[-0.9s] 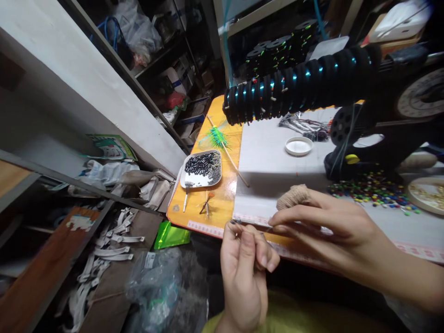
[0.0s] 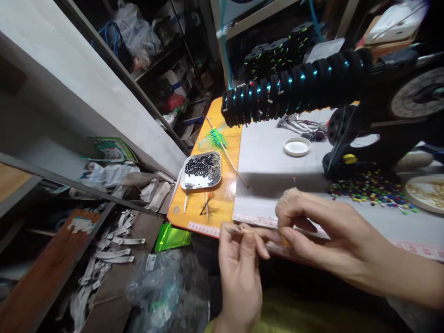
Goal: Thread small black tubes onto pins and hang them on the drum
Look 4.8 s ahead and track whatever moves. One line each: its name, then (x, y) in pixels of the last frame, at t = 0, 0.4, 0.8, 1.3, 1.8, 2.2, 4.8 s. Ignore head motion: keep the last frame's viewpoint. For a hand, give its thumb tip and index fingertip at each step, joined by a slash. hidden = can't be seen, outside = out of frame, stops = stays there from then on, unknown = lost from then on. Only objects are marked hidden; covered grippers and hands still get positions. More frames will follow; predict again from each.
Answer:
bunch of pins with small grey sleeves: (255, 228) (266, 230) (267, 232) (240, 232) (241, 232) (248, 230) hidden
left hand: (246, 230)/(252, 244) (273, 233)/(273, 246) (268, 232)/(270, 247) (249, 234)/(257, 250) (249, 234)/(258, 250) (258, 235)/(265, 246) (163, 191)/(162, 198)
right hand: (280, 227)/(287, 238) (278, 225)/(269, 231) (279, 228)/(267, 232) (280, 220)/(275, 231) (279, 213)/(277, 223) (282, 232)/(268, 231) unknown

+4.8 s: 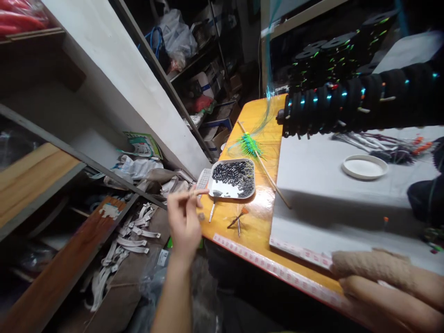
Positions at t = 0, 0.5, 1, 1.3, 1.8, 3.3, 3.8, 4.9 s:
bunch of pins with small grey sleeves: hidden hidden hidden (274, 226) (284, 249) (305, 249) (304, 250) (295, 268)
small black tube: hidden hidden hidden (304, 251) (328, 282) (346, 289) (345, 288) hidden
left hand: (195, 197)/(193, 204) (222, 178)/(218, 174) (216, 175)/(212, 175) (299, 245)/(288, 243) (340, 285)/(311, 275) (354, 286)/(330, 277) (356, 290)/(329, 278) (329, 293)/(321, 305)

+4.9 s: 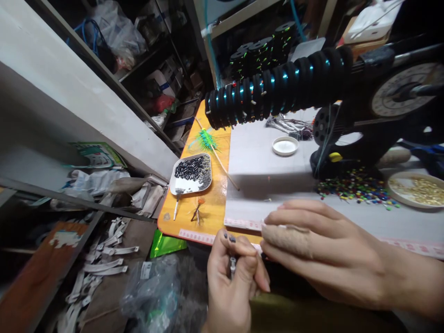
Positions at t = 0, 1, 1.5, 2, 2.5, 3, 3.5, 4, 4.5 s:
bunch of pins with small grey sleeves: (230, 238) (205, 279) (243, 224) (257, 234) (235, 231) (238, 230) (236, 229) stops
left hand: (248, 248)/(248, 260) (240, 276)/(234, 272) (249, 233)/(256, 243) (262, 239)/(267, 251) (240, 238)/(246, 251) (249, 237)/(251, 253) (247, 235)/(249, 250) stops
right hand: (287, 258)/(264, 257) (271, 271)/(248, 272) (265, 228)/(262, 237) (264, 229)/(263, 243) (266, 230)/(259, 239) (267, 232)/(258, 239) (267, 233)/(259, 241) (268, 231)/(263, 240) (270, 233)/(257, 237)

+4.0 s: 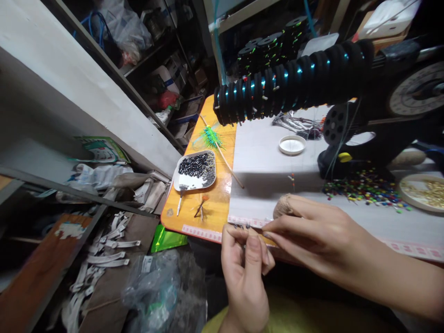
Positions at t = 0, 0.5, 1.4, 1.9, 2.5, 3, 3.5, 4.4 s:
bunch of pins with small grey sleeves: (242, 227) (241, 223) (239, 213) (220, 258) (231, 230) (255, 211) hidden hidden
small black tube: hidden hidden hidden (270, 205) (276, 163) stops
left hand: (254, 232)/(255, 247) (252, 233)/(256, 245) (270, 237)/(264, 231) (245, 281)/(249, 284) (245, 235)/(250, 234) (280, 227)/(280, 229) (209, 227)/(215, 225) (172, 198)/(177, 198)
right hand: (274, 230)/(269, 238) (276, 231)/(263, 235) (286, 223)/(281, 231) (294, 195)/(281, 197) (295, 178)/(296, 190) (299, 270)/(299, 286) (298, 213)/(274, 214) (277, 202)/(269, 210)

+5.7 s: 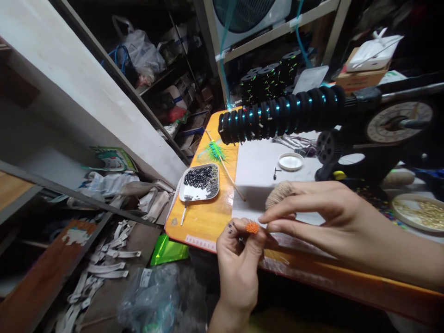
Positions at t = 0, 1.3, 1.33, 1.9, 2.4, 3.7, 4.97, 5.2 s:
bunch of pins with small grey sleeves: (230, 228) hidden hidden (230, 224) hidden (226, 242) (231, 251) (243, 250)
wire bundle with orange beads: (252, 228) (259, 245) (259, 245) (251, 230) (210, 214) (213, 209) stops
left hand: (262, 229)/(259, 237) (256, 240)/(265, 244) (257, 240)/(266, 244) (266, 225)/(269, 241) (214, 218)/(215, 214) (234, 234)/(242, 241) (234, 242)/(241, 246) (245, 242)/(250, 248)
right hand: (269, 223)/(262, 229) (298, 237)/(284, 237) (298, 239)/(284, 237) (297, 232)/(292, 238) (288, 214)/(286, 224) (273, 222)/(267, 232) (272, 241)/(264, 243) (271, 242)/(259, 241)

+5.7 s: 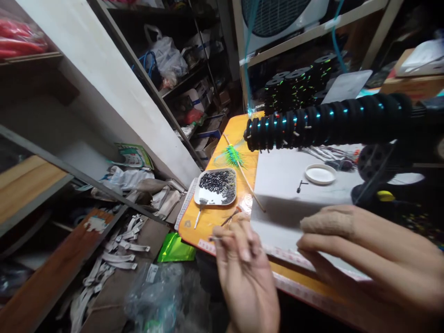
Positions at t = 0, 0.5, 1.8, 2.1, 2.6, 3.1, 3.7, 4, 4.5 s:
bunch of pins with small grey sleeves: (214, 239) hidden (249, 218) (249, 218) (249, 217) (251, 215) (254, 212) (247, 220) (267, 247)
left hand: (222, 231)/(228, 240) (228, 181)/(230, 182) (307, 244)/(281, 247) (307, 243)/(280, 244) (305, 242)/(279, 245) (323, 244)/(301, 238) (315, 240)/(295, 214) (284, 221)/(286, 233) (309, 248)/(310, 263)

